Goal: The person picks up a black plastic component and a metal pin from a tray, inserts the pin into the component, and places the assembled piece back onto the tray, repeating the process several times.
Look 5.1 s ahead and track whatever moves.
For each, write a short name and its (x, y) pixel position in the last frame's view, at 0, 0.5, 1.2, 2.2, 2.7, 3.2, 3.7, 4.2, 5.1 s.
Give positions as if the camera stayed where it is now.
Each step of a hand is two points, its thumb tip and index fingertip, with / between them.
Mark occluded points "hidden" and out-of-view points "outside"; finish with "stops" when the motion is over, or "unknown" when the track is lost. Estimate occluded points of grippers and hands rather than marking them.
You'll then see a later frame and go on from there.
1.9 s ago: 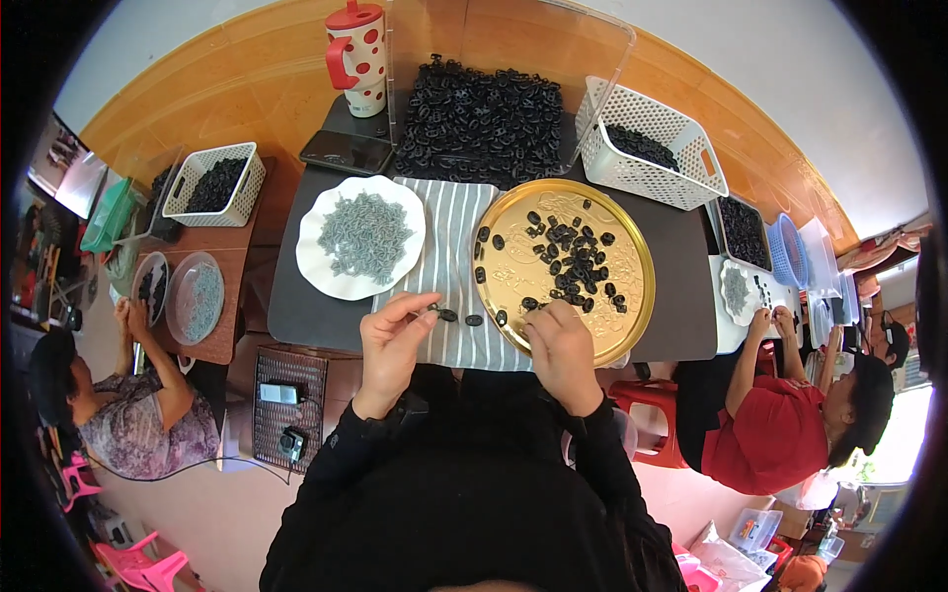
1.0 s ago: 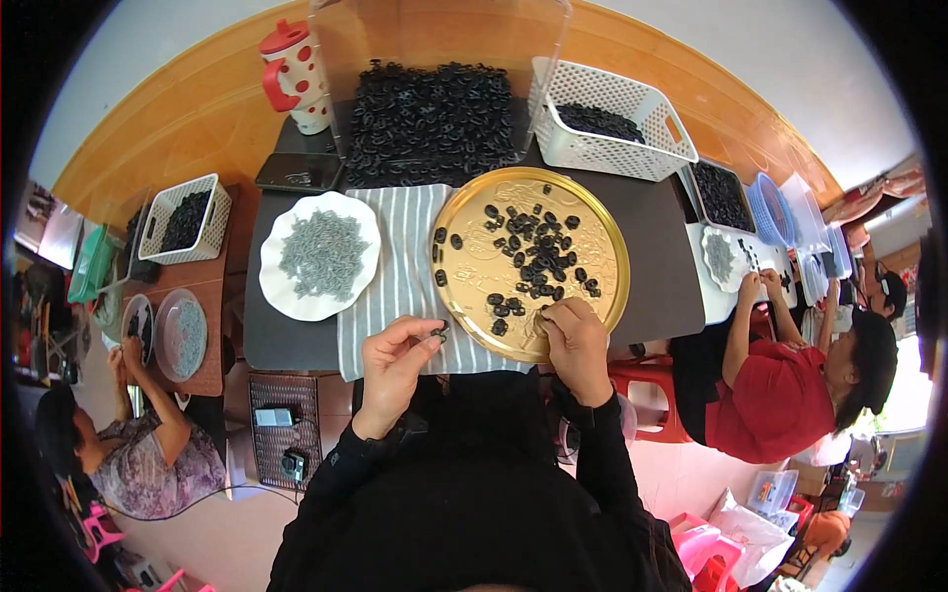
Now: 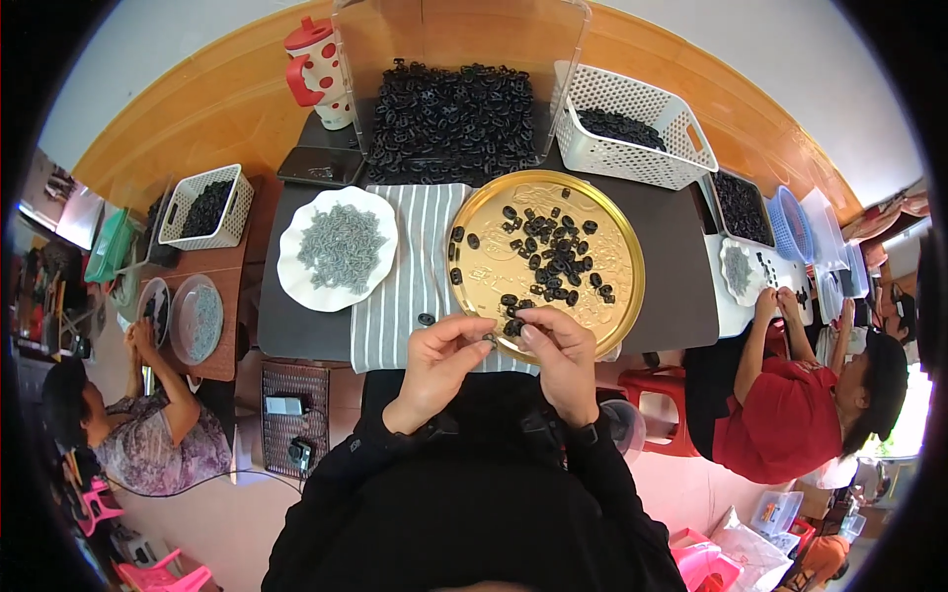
black plastic clip component: (514, 324) (501, 332) (494, 338) (493, 350) (491, 356) hidden hidden hidden hidden
left hand: (487, 347)/(495, 326) (487, 349)/(498, 324) (486, 350)/(495, 326) (487, 363)/(493, 344) (489, 367)/(491, 350) (444, 341)/(447, 326) (437, 329)/(437, 305) (450, 331)/(447, 322) (424, 325)/(428, 309)
right hand: (530, 329)/(525, 314) (512, 335)/(506, 319) (504, 339)/(499, 326) (502, 353)/(495, 342) (500, 357)/(493, 351) (659, 188)/(646, 173) (545, 328)/(539, 320) (542, 320)/(546, 316) (544, 334)/(541, 330)

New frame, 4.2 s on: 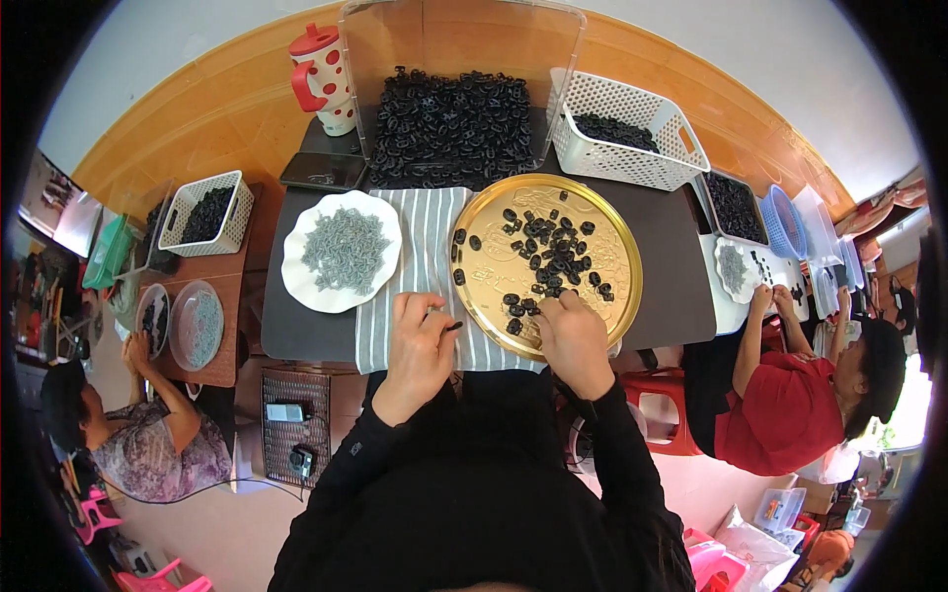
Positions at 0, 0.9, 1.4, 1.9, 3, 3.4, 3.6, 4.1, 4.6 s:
black plastic clip component: hidden (536, 329) (531, 329) (528, 334) (514, 329) (511, 331) (510, 335) (515, 328) (513, 339)
left hand: (451, 332)/(448, 323) (426, 327)/(429, 311) (479, 310)/(484, 295) (479, 305)/(482, 295) (494, 327)/(496, 322) (493, 334)/(496, 329) (494, 337)/(497, 332) (504, 332)/(505, 328) (505, 345)/(510, 339)
right hand: (541, 319)/(545, 315) (544, 332)/(541, 329) (538, 334)/(534, 322) (535, 333)/(536, 329) (524, 326)/(522, 321) (522, 329)/(518, 324) (519, 331)/(515, 326) (524, 327)/(523, 321) (522, 337)/(518, 331)

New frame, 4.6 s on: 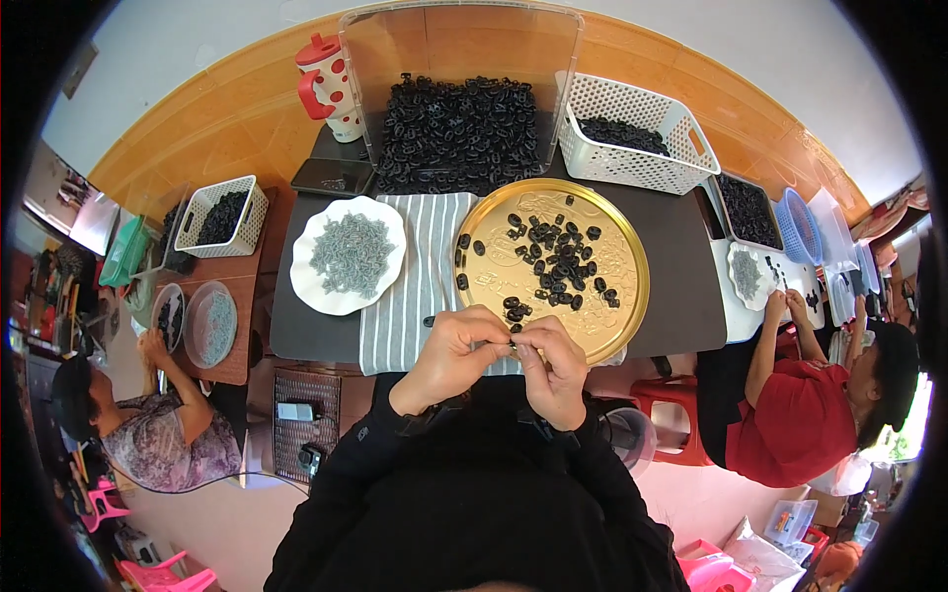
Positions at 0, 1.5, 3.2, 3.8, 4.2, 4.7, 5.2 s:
black plastic clip component: (512, 345) (532, 331) (505, 338) (501, 342) stops
left hand: (505, 351)/(510, 344) (463, 329)/(461, 311) (493, 355)/(504, 325) (492, 356)/(502, 328) (493, 354)/(501, 331) stops
right hand: (522, 342)/(517, 337) (536, 329)/(540, 326) (514, 333)/(510, 328) (512, 337)/(508, 332) (509, 340)/(506, 335) (502, 358)/(503, 333) (501, 359)/(503, 336)

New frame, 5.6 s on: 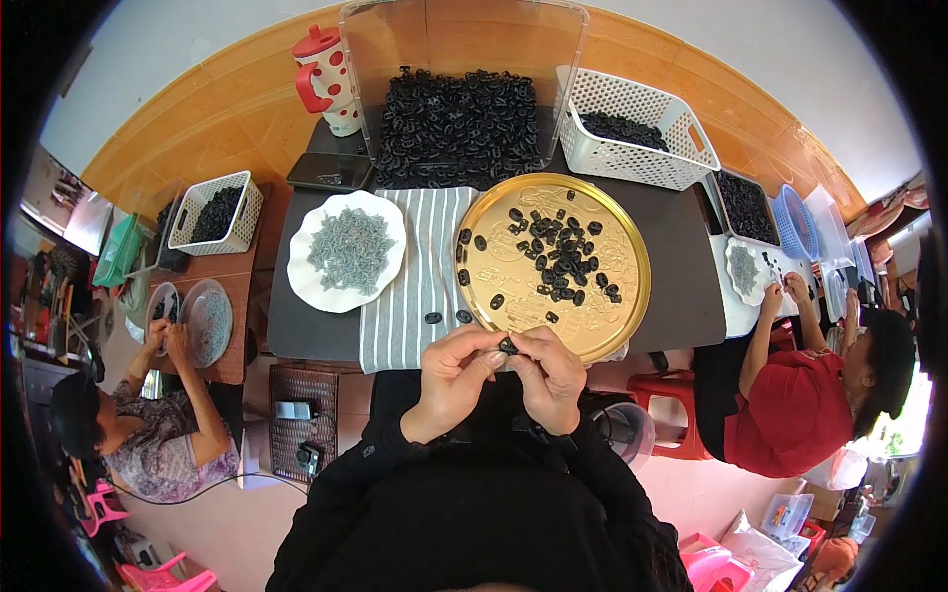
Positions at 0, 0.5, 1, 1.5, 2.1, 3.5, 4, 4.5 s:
black plastic clip component: hidden hidden hidden hidden hidden (559, 316) (527, 321) (527, 323)
left hand: (499, 353)/(507, 336) (497, 359)/(507, 331) (436, 335)/(439, 316) (439, 325)/(440, 304) (457, 338)/(462, 315) (507, 326)/(508, 320) (519, 326)/(517, 324) (516, 327)/(519, 322)
right hand: (511, 354)/(513, 337) (521, 356)/(520, 337) (593, 236)/(587, 224) (570, 331)/(568, 325) (575, 307)/(573, 300) (576, 322)/(569, 313) (534, 324)/(530, 319) (534, 329)/(536, 326)

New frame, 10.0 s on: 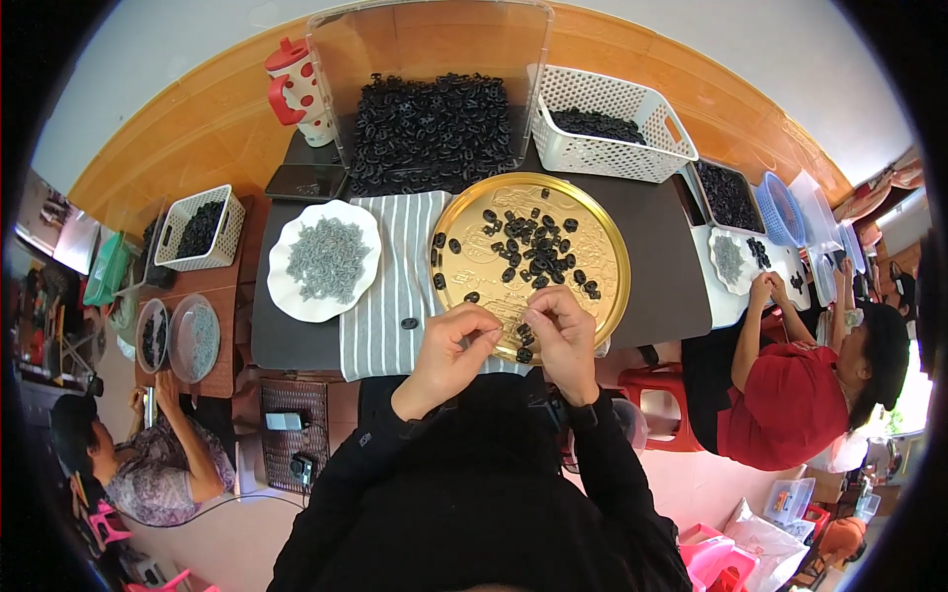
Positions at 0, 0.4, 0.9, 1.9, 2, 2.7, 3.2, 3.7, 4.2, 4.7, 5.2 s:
black plastic clip component: (526, 312) (506, 318) (503, 320) (537, 319) (550, 314) (514, 328) (501, 331) (500, 332) (497, 335) stops
black oval plastic cap: (471, 297) (471, 297) (471, 297) (471, 297) (471, 297) (483, 308) (487, 323) (493, 326) (495, 331) (493, 338) (491, 342)
left hand: (494, 334)/(497, 331) (495, 335)/(499, 333) (495, 335)/(496, 331) (465, 323)/(464, 309) (439, 303)/(439, 289) (476, 309)/(486, 306) (473, 321)/(486, 317) (485, 334)/(492, 311) (487, 342)/(496, 318) (497, 358)/(501, 325) (495, 351)/(500, 327)
right hand: (527, 312)/(528, 312) (515, 320)/(511, 310) (513, 324)/(509, 313) (542, 326)/(537, 311) (552, 323)/(549, 306) (514, 337)/(520, 321) (503, 338)/(506, 323) (498, 340)/(503, 328) (506, 341)/(506, 331) stops

